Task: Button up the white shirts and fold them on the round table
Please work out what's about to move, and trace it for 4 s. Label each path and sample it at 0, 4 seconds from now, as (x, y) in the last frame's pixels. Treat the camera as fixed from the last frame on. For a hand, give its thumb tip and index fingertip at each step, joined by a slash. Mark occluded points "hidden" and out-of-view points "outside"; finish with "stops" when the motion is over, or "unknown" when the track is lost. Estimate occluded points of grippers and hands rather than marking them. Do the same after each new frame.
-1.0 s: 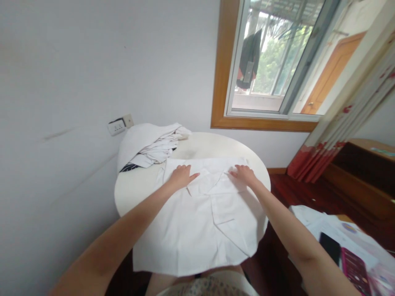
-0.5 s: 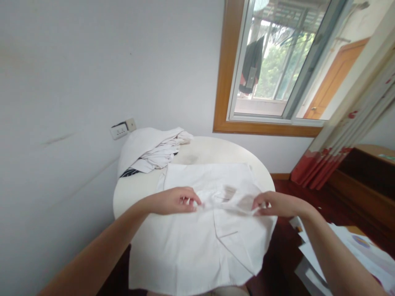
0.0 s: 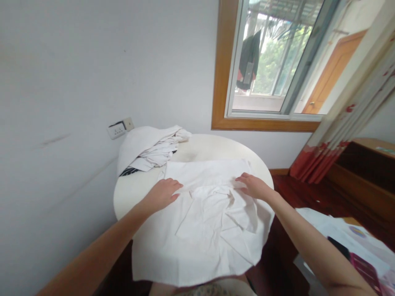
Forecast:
white button-up shirt: (202, 220) (203, 210)
left hand: (179, 193)/(183, 188) (185, 190)/(194, 184)
right hand: (242, 188)/(236, 182) (228, 208)/(212, 200)

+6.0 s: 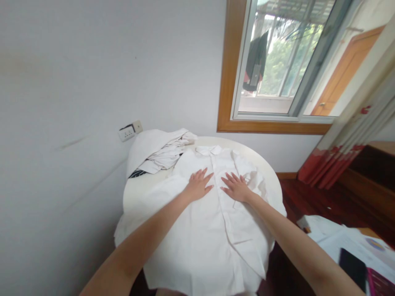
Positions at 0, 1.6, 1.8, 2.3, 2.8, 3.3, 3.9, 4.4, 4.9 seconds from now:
white button-up shirt: (209, 218) (212, 212) (212, 212) (212, 212) (212, 210) (211, 210) (212, 214) stops
right hand: (223, 188)/(222, 178) (217, 171)/(212, 168) (216, 171)/(211, 167) (216, 171)/(212, 168) (214, 172)/(212, 170) (214, 168)/(214, 170) stops

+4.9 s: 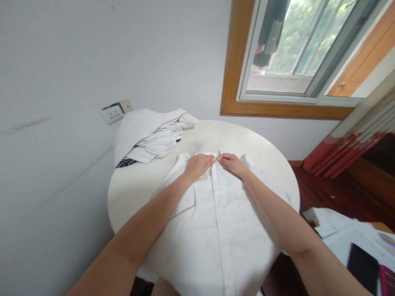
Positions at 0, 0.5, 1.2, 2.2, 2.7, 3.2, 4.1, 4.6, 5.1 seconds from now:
white button-up shirt: (216, 220) (216, 221) (216, 222) (215, 217) (215, 219) (215, 220) (217, 216) (217, 214) (211, 209)
left hand: (214, 161)/(211, 162) (213, 160)/(209, 159) (212, 164)/(212, 164) (211, 163)/(213, 163) (213, 162)/(211, 163) (209, 157)/(209, 158) (217, 178)/(215, 179) (213, 177)/(214, 177) (211, 152)/(209, 152)
right hand: (217, 159)/(217, 163) (216, 158)/(216, 162) (217, 159)/(215, 162) (213, 161)/(214, 164) (216, 161)/(214, 164) (223, 152)/(221, 155) (232, 148)/(232, 155) (227, 149)/(226, 155) (218, 142)/(215, 138)

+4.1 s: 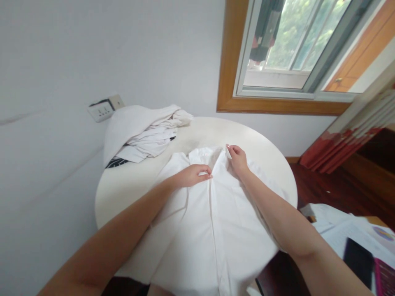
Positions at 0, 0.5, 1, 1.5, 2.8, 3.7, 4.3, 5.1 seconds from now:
white button-up shirt: (211, 218) (210, 215) (206, 209) (206, 216) (206, 217) (206, 217) (206, 214) (208, 208)
left hand: (212, 177)/(211, 178) (209, 175)/(209, 176) (206, 150)/(204, 149) (207, 169)/(211, 165) (209, 181)/(209, 180) (210, 178)/(212, 179) (200, 155)/(196, 157) (207, 170)/(208, 166)
right hand: (228, 146)/(228, 153) (223, 146)/(222, 152) (214, 139)/(210, 135) (210, 173)/(208, 174) (210, 169)/(217, 177) (213, 174)/(217, 180) (230, 159)/(227, 156) (217, 169)/(213, 167)

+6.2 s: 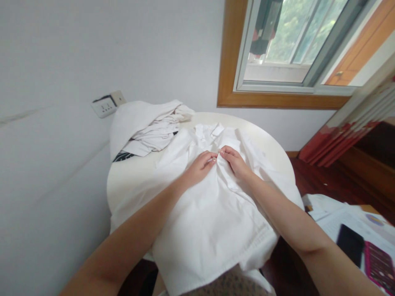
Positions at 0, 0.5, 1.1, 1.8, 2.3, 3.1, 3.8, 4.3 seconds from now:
white button-up shirt: (210, 200) (211, 201) (212, 200) (212, 189) (211, 192) (211, 188) stops
left hand: (215, 161)/(220, 159) (215, 162)/(216, 160) (212, 163)/(212, 164) (191, 153)/(194, 148) (215, 167)/(218, 168) (213, 164)/(216, 163) (215, 165)/(216, 163) (204, 156)/(201, 164)
right hand: (221, 153)/(222, 157) (220, 157)/(221, 158) (216, 159)/(217, 163) (234, 142)/(235, 145) (236, 142)/(233, 146) (234, 142)/(234, 148) (233, 143)/(234, 148) (245, 137)/(236, 143)

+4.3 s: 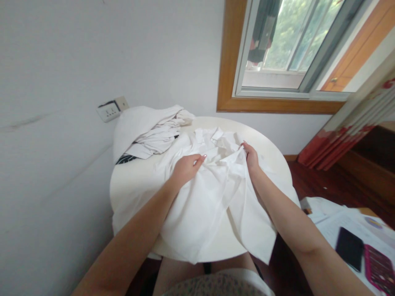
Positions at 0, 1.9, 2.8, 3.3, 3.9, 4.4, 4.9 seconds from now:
white button-up shirt: (209, 189) (209, 196) (187, 215) (122, 98) (88, 36) (143, 124) (138, 127)
left hand: (204, 158)/(201, 165) (186, 146)/(172, 126) unknown
right hand: (243, 139)/(235, 145) (196, 115)/(196, 115) (275, 20)/(259, 23) (224, 153)/(221, 154) (226, 152)/(224, 157) (226, 153)/(223, 157) (218, 156)/(222, 147)

